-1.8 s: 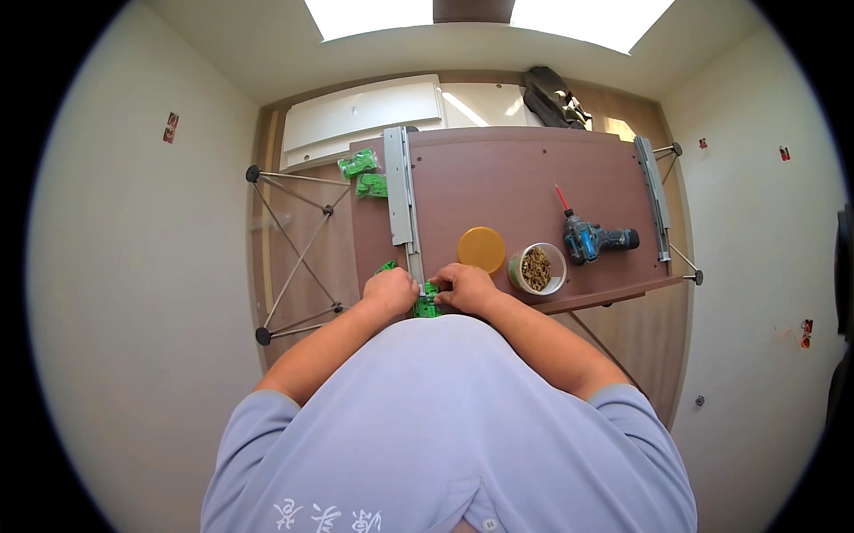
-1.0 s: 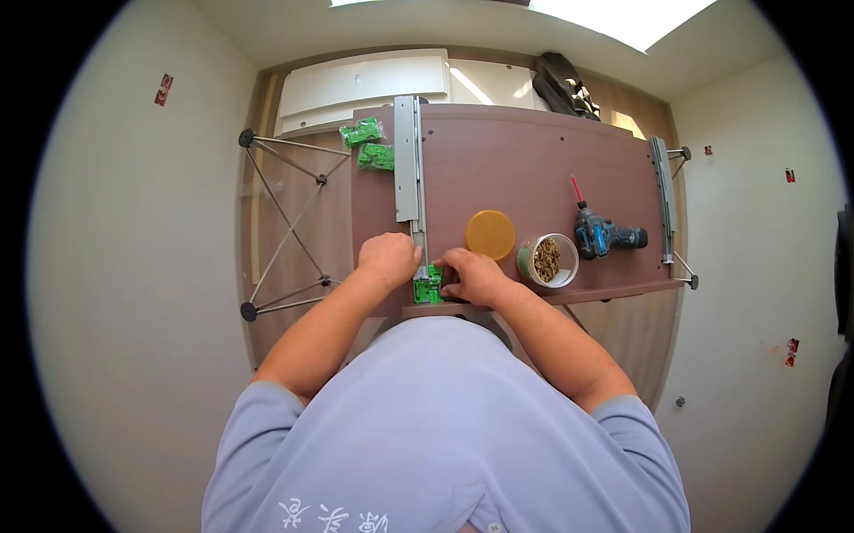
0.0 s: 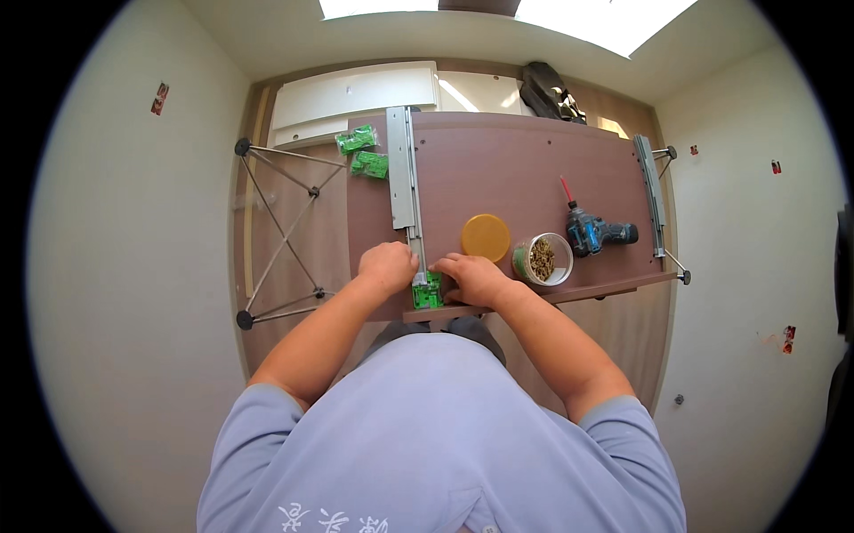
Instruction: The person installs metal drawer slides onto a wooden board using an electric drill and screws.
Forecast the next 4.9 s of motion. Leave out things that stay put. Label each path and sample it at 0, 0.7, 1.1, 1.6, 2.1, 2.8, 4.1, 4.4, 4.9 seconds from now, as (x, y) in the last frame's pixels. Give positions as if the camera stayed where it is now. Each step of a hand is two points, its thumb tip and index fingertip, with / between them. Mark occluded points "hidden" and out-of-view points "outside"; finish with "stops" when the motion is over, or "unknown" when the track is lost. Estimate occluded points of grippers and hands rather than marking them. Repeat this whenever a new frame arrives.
blue cordless drill: (592, 233) (592, 233) (605, 229) (610, 224) (624, 232) (580, 304) (540, 313) (530, 312) (531, 315)
small brass screw: hidden hidden hidden hidden hidden (492, 276) (458, 263) stops
left hand: (414, 258)/(403, 267) (419, 261)/(406, 270) (512, 256)/(508, 251) (589, 262)/(585, 259) (602, 260)/(600, 257) (484, 273)/(492, 268) (395, 318)/(427, 256) (393, 317)/(431, 257) (409, 280)/(442, 268)
right hand: (451, 300)/(434, 271) (479, 301)/(473, 275) (626, 242)/(628, 215) (642, 226)/(634, 203) (653, 247)/(654, 216) (582, 338)/(581, 301) (521, 334)/(525, 308) (513, 332)/(517, 308) (512, 334)/(517, 313)

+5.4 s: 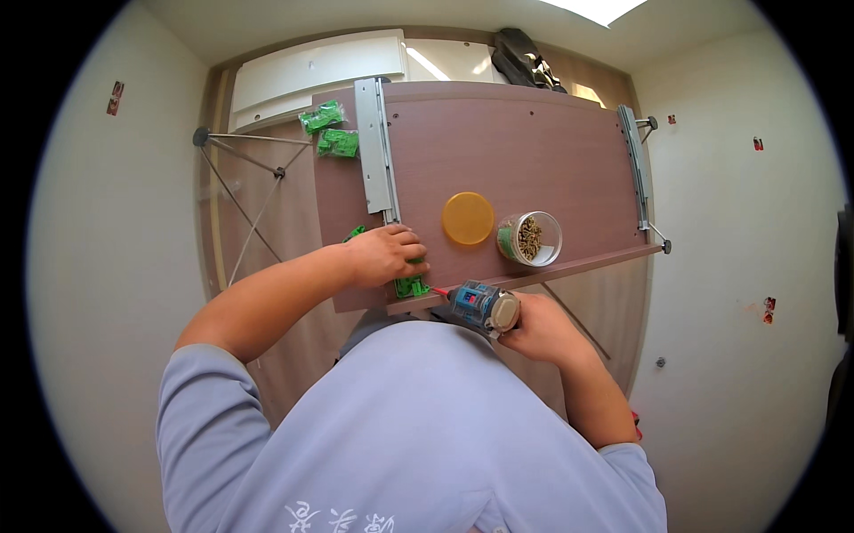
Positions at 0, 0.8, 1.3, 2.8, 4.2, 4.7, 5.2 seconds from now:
blue cordless drill: (483, 308) (453, 311) (452, 311) (679, 265) (642, 273) (602, 212) (599, 216)
green plastic slide clip: (355, 233) (355, 233) (355, 233) (355, 233) (355, 233) (365, 245) (323, 247)
small brass screw: hidden hidden hidden hidden (567, 263) (589, 153) (587, 159)
left hand: (398, 272)/(424, 266) (388, 280)/(415, 271) (387, 282)/(412, 275) (608, 251)/(608, 251) (576, 271)/(571, 259) (379, 264)/(373, 228) (362, 247)/(342, 247)
right hand: (497, 335)/(493, 309) (467, 329)/(461, 305) (463, 329)/(463, 310) (687, 288)/(686, 268) (648, 306)/(639, 267) (623, 228)/(619, 195) (627, 231)/(616, 200)

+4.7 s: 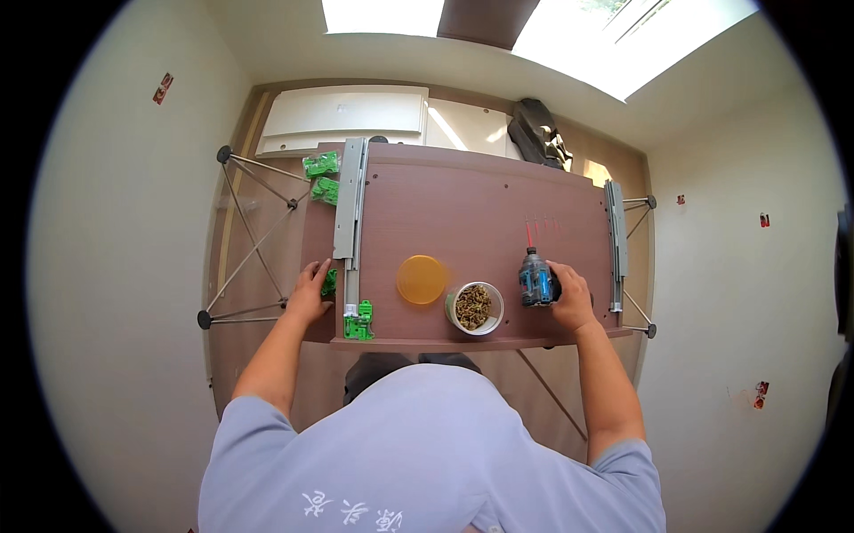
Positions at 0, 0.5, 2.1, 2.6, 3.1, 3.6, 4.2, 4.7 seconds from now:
green plastic slide clip: (328, 282) (289, 275) (610, 298) (613, 309) stops
left hand: (327, 299)/(326, 267) (311, 280)/(296, 277) (656, 305)/(661, 285) (654, 319)/(656, 303) (659, 319)/(661, 303) (654, 308)/(656, 296) (650, 307)/(651, 297) (658, 319)/(657, 300)
right hand: (553, 297)/(549, 263) (563, 301)/(551, 269) (668, 283)/(662, 284) (662, 284)/(657, 285) (662, 279)/(656, 282) (660, 278)/(656, 281) (660, 287)/(655, 291) (659, 288)/(655, 291)

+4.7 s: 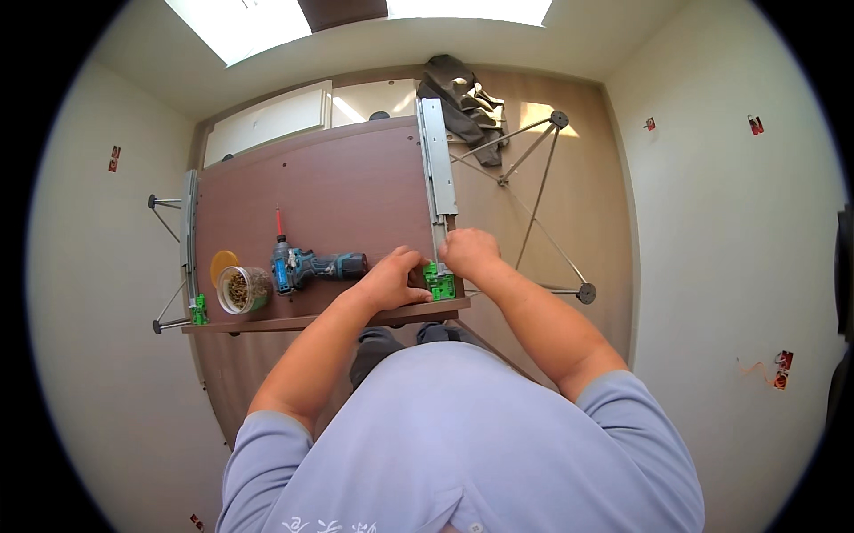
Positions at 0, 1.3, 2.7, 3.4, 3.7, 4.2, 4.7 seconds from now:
left hand: (425, 297)/(426, 267) (432, 320)/(416, 262) (433, 308)/(426, 250) (428, 307)/(421, 282) (426, 309)/(420, 285) (369, 327)/(367, 306) (204, 319)/(203, 314)
right hand: (445, 246)/(452, 251) (441, 233)/(453, 241) (452, 249)/(464, 254) (448, 251)/(465, 257) (447, 250)/(462, 257) (426, 246)/(440, 247) (285, 286)/(267, 252)

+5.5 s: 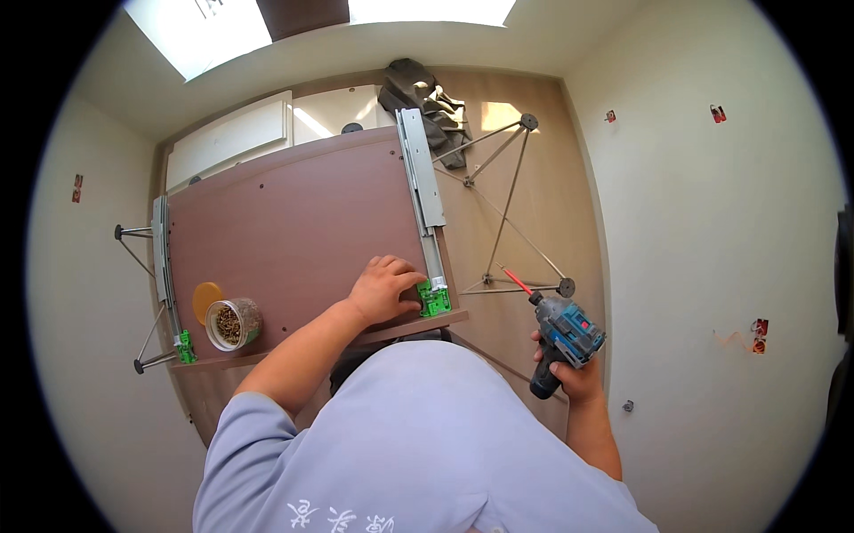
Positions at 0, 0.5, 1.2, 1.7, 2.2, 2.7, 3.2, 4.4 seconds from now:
blue cordless drill: (566, 333) (516, 315) (494, 327) (493, 327) (488, 326) (485, 326) (503, 308) (390, 355)
small brass screw: (502, 268) (454, 298) hidden hidden hidden hidden hidden hidden
left hand: (414, 304)/(422, 279) (423, 296)/(427, 275) (414, 299)/(417, 280) (414, 300)/(417, 280) (414, 302)/(416, 282) (415, 304)/(417, 284) (406, 308)/(411, 284) (202, 359)/(206, 354)
right hand: (551, 366)/(550, 322) (529, 333)/(521, 319) (498, 336)/(487, 316) (495, 335)/(484, 314) (494, 335)/(488, 314) (496, 335)/(484, 313) (516, 341)/(504, 322) (327, 411)/(321, 383)

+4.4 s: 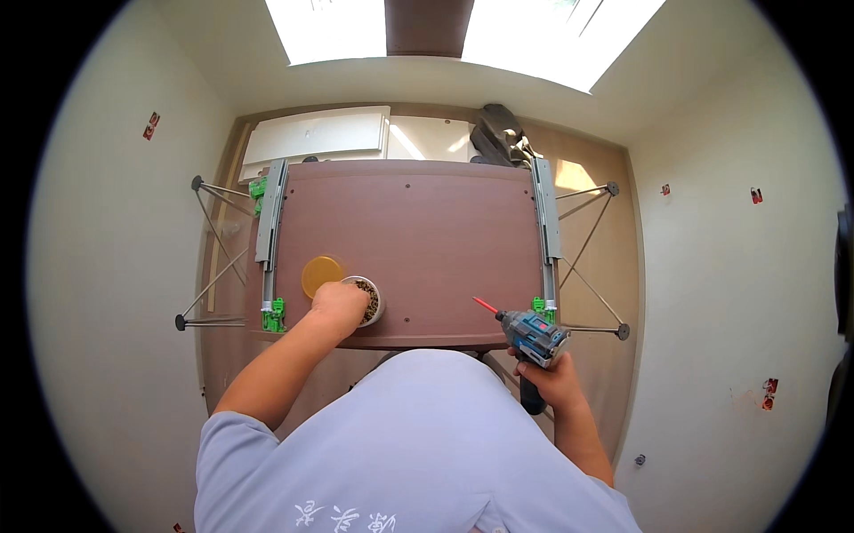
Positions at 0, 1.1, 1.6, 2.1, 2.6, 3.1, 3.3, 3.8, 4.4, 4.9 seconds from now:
blue cordless drill: (534, 340) (604, 344) (617, 341) (623, 329) (607, 323) (612, 310) (605, 310) (592, 315) (627, 320) (625, 324)
small brass screw: hidden (535, 331) (552, 331) (575, 314) (572, 310) (579, 296) hidden hidden hidden hidden
left hand: (348, 314)/(351, 311) (530, 328)/(532, 324) (547, 332)/(550, 328) (520, 324)/(523, 319) (512, 306)/(514, 301) (518, 298)/(521, 293) (518, 299)/(520, 294) (510, 304)/(513, 299) (548, 314)/(547, 309) (561, 317)/(562, 315)
right hand: (521, 366)/(518, 342) (603, 371)/(597, 348) (616, 366)/(609, 346) (624, 350)/(620, 335) (616, 342)/(611, 331) (620, 328)/(616, 317) (618, 324)/(613, 312) (608, 327)/(602, 314) (627, 344)/(621, 328) (626, 346)/(621, 332)

